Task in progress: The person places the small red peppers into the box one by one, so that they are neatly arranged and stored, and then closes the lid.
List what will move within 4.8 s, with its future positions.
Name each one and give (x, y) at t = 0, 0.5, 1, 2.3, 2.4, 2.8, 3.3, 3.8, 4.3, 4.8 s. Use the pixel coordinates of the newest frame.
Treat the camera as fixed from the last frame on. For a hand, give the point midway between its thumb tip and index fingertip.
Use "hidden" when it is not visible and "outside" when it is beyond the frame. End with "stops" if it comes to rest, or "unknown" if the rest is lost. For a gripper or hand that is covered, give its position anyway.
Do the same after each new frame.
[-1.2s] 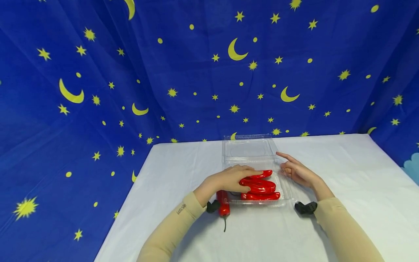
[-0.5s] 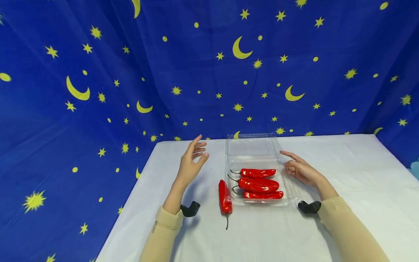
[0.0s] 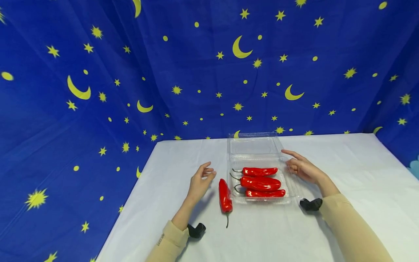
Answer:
red chili pepper: (225, 196) (226, 196) (225, 197) (226, 148) (232, 149) (252, 152) (262, 161) (261, 170) (263, 172) (255, 171)
left hand: (211, 167) (221, 184) (224, 186) (224, 142) (231, 144) (251, 151) (260, 161) (259, 171) (260, 173) (247, 154)

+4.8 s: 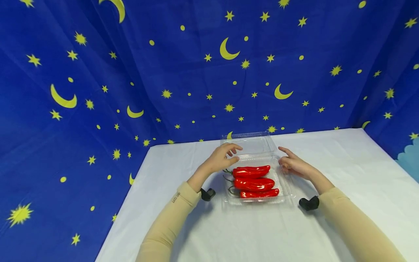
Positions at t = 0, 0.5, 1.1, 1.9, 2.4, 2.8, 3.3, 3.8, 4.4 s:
clear plastic box with hinged lid: (253, 171) (253, 171) (251, 170) (249, 172) (249, 178) stops
left hand: (239, 154) (217, 156) (219, 158) (216, 160) (215, 163) (214, 162) (213, 170) (209, 179) (214, 186)
right hand: (279, 154) (277, 156) (277, 155) (273, 158) (276, 159) (275, 159) (277, 164) (281, 177) (282, 187)

